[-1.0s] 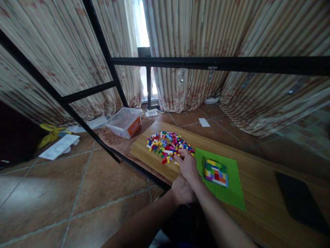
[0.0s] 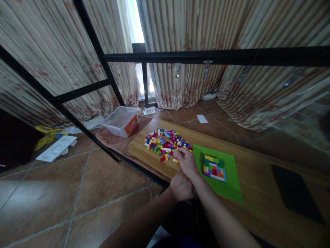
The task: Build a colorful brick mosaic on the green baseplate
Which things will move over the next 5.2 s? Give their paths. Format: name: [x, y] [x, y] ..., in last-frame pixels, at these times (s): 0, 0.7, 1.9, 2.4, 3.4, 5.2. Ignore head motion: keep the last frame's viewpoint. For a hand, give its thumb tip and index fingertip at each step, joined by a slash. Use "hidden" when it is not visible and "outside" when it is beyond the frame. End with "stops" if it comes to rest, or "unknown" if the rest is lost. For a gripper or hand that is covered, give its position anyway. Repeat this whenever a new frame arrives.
right hand: [175, 151]/[174, 152] [180, 150]/[177, 153] [160, 141]/[160, 140] [169, 140]/[167, 143] [180, 146]/[178, 147] [170, 148]/[168, 149]

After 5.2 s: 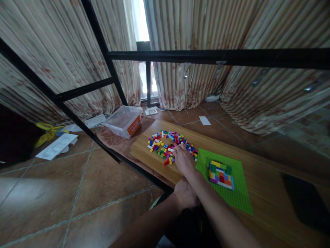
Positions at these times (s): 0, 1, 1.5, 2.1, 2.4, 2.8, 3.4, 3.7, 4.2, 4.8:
long white brick: [171, 150] [234, 170] stops
left hand: [204, 195]/[203, 186] [203, 187]/[206, 180] [204, 188]/[207, 180] [204, 188]/[206, 180] [204, 187]/[207, 181] [205, 189]/[208, 181] [204, 186]/[209, 181] [205, 185]/[210, 181] [205, 185]/[212, 180] [235, 175]/[220, 159]
right hand: [174, 151]/[172, 152] [236, 173]/[231, 172] [239, 169]/[233, 171] [234, 166]/[230, 171] [233, 167]/[229, 172] [255, 176]/[243, 175] [258, 180]/[252, 179] [259, 178]/[253, 176] [260, 179]/[255, 178] [259, 178]/[256, 177]

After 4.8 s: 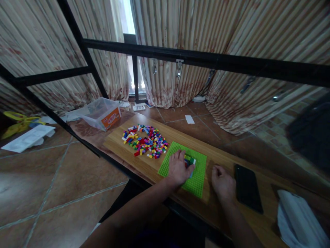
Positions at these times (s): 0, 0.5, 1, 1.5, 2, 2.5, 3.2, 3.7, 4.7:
red brick: [137, 154] [137, 154] [137, 154] [136, 153] [138, 152] [161, 160] [181, 157] [184, 157] [184, 159]
left hand: [193, 166]/[185, 152] [194, 167]/[185, 153] [194, 168]/[185, 152] [138, 160]/[137, 151] [136, 156]/[138, 153] [162, 162]/[163, 158] [179, 159]/[182, 156] [182, 159]/[184, 156] [181, 154]/[181, 149]

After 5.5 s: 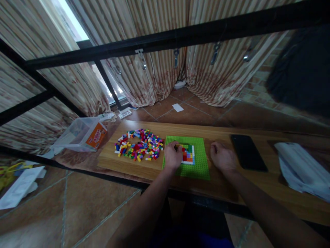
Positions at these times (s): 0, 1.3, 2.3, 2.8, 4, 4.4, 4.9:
light blue brick: hidden hidden [136, 136] [172, 151] [186, 150] [187, 150] hidden
left hand: [180, 147]/[180, 143] [132, 153]/[133, 147] [139, 145]/[143, 140] [177, 153]/[174, 151] [184, 153]/[189, 148] stops

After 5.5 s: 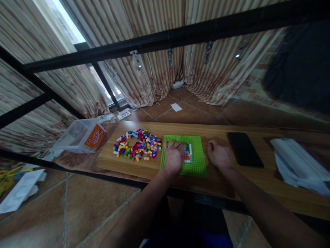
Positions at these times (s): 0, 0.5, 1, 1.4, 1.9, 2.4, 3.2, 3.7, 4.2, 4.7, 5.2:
left hand: [184, 150]/[187, 149] [184, 150]/[186, 150] [184, 149]/[185, 152] [185, 150]/[187, 149] [183, 153]/[184, 146] [187, 159]/[186, 150] [187, 160]/[185, 149] [183, 170]/[178, 156] [184, 171]/[181, 156] stops
right hand: [210, 145]/[209, 145] [210, 145]/[209, 146] [210, 145]/[209, 145] [210, 145]/[209, 145] [210, 145]/[209, 145] [210, 145]/[209, 146] [210, 145]/[209, 146] [211, 145]/[209, 145] [211, 146]/[210, 145] [189, 131]/[189, 132] [171, 135]/[176, 133]

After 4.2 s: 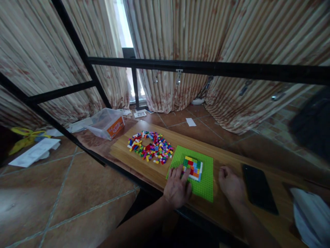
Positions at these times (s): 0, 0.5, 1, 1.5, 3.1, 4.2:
red brick: hidden hidden hidden hidden [173, 165] [197, 173]
right hand: [222, 171]/[221, 170] [204, 149]/[204, 149] [186, 146]/[190, 147] [186, 146]/[192, 146] [169, 166]/[171, 164] [200, 177]/[197, 174]

